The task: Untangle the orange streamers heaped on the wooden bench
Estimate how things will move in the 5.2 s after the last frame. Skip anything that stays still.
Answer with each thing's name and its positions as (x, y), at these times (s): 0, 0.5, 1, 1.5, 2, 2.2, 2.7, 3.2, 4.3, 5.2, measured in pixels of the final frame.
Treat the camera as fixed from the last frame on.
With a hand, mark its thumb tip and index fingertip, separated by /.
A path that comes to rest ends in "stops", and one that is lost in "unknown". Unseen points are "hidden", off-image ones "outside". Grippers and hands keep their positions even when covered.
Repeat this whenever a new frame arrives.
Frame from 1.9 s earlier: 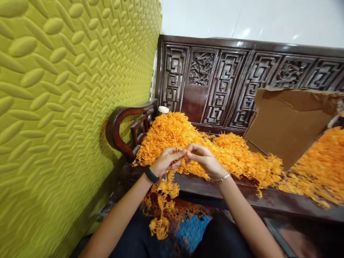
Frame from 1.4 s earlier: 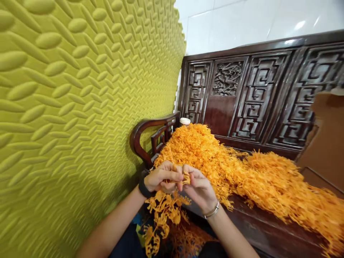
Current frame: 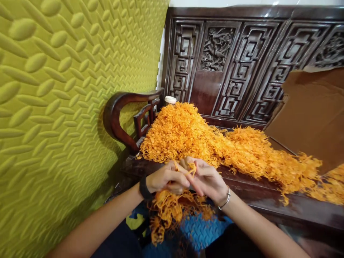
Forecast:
tangled orange streamer bunch: (167, 204) (152, 213) (167, 208) (164, 201) (156, 208) (158, 209) (157, 208) (158, 210) (165, 203) (158, 206)
left hand: (190, 185)/(201, 194) (170, 204)/(170, 219) (179, 176)/(189, 180) (177, 165)/(179, 157) (180, 179)/(176, 155) (184, 181)/(183, 167) (183, 175)/(185, 179) (180, 189)/(178, 191) (180, 190)/(186, 196) (178, 163)/(186, 174)
right hand: (195, 167)/(192, 170) (184, 184)/(183, 189) (194, 148)/(196, 145) (191, 145)/(188, 145) (176, 176)/(170, 174) (180, 171)/(179, 172) (181, 172)/(181, 165) (175, 186)/(178, 182) (176, 179)/(179, 182) (195, 147)/(197, 140)

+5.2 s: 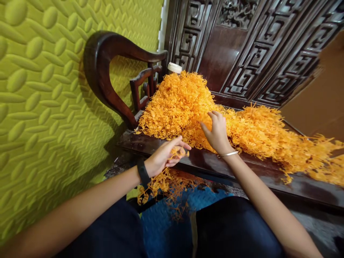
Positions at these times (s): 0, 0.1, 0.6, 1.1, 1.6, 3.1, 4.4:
tangled orange streamer bunch: (160, 181) (159, 181) (162, 180) (164, 187) (166, 220) (171, 181) (177, 184)
left hand: (183, 137)/(191, 150) (179, 132)/(190, 147) (190, 145)/(190, 157) (181, 171)/(184, 176) (182, 208)/(171, 217) (184, 141)/(185, 143) (194, 162)/(194, 161)
right hand: (202, 122)/(204, 115) (198, 125)/(199, 119) (184, 155)/(180, 156) (186, 153)/(189, 158) (207, 176)/(207, 180) (189, 160)/(184, 159) (184, 151)/(189, 153)

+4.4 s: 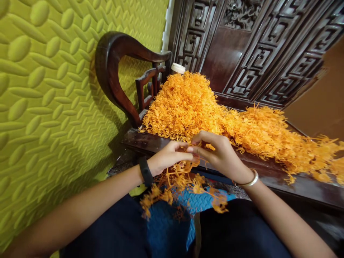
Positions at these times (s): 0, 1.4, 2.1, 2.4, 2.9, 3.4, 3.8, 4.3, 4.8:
tangled orange streamer bunch: (182, 181) (187, 180) (188, 160) (188, 164) (184, 172) (182, 163) (181, 168) (185, 180) (177, 191)
left hand: (198, 160)/(198, 158) (194, 158)/(197, 163) (193, 143)/(194, 143) (198, 141)/(198, 136) (204, 148)/(202, 144) (200, 147)/(199, 137) (199, 157)/(195, 152) (203, 168)/(195, 169) (194, 185)/(185, 185)
right hand: (189, 148)/(194, 150) (232, 113)/(232, 116) (203, 149)/(202, 143) (200, 149)/(202, 147) (201, 139)/(203, 138) (198, 136)/(197, 136) (196, 152)/(203, 153) (202, 147)/(211, 157) (211, 164)/(218, 172)

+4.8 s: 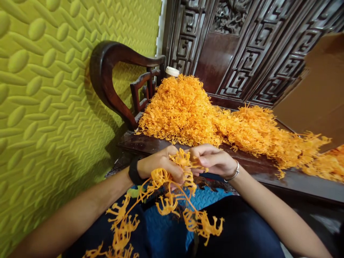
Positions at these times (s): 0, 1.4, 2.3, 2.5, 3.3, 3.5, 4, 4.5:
tangled orange streamer bunch: (169, 188) (168, 172) (176, 163) (176, 165) (170, 162) (174, 165) (169, 172) (160, 177)
right hand: (200, 161)/(207, 169) (205, 131)/(205, 142) (206, 117)/(207, 110) (204, 121)/(201, 111) (192, 139)/(196, 140) (185, 143)/(188, 144) (186, 145)/(188, 146) (179, 150)/(182, 153)

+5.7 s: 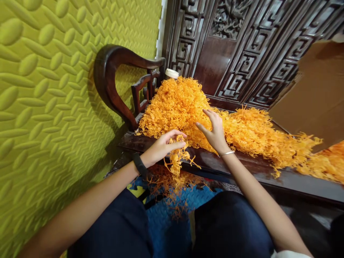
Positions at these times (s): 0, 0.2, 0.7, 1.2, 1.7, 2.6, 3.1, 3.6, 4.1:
tangled orange streamer bunch: (177, 158) (174, 156) (167, 169) (170, 171) (151, 177) (170, 175) (170, 181) (164, 179) (166, 179)
left hand: (186, 143)/(188, 138) (184, 140)/(185, 135) (187, 146)/(185, 145) (187, 156)/(182, 155) (182, 168)/(170, 175) (180, 155)/(186, 159) (186, 162)/(185, 170) (180, 159)/(184, 166) (194, 154)/(189, 159)
right hand: (200, 121)/(201, 113) (192, 131)/(187, 133) (187, 142)/(188, 142) (184, 153)/(187, 153) (191, 154)/(191, 160) (183, 147)/(186, 150) (206, 126)/(207, 125) (190, 134)/(183, 126) (191, 149)/(192, 145)

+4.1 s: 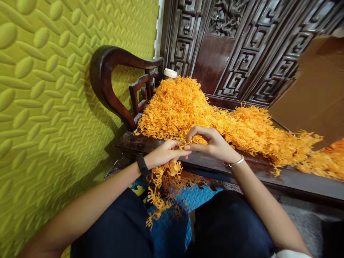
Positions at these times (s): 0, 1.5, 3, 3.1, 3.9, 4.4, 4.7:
tangled orange streamer bunch: (163, 178) (156, 194) (164, 177) (164, 177) (169, 169) (166, 180) (161, 182)
left hand: (191, 154)/(186, 158) (192, 174)/(161, 180) (174, 126)/(186, 142) (175, 126)/(187, 140) (190, 148)/(186, 151) (192, 157)/(186, 164) (188, 163)/(178, 170)
right hand: (187, 148)/(188, 144) (197, 152)/(199, 162) (185, 138)/(184, 141) (178, 148)/(176, 145) (186, 146)/(185, 141) (189, 147)/(193, 151) (193, 148)/(193, 154)

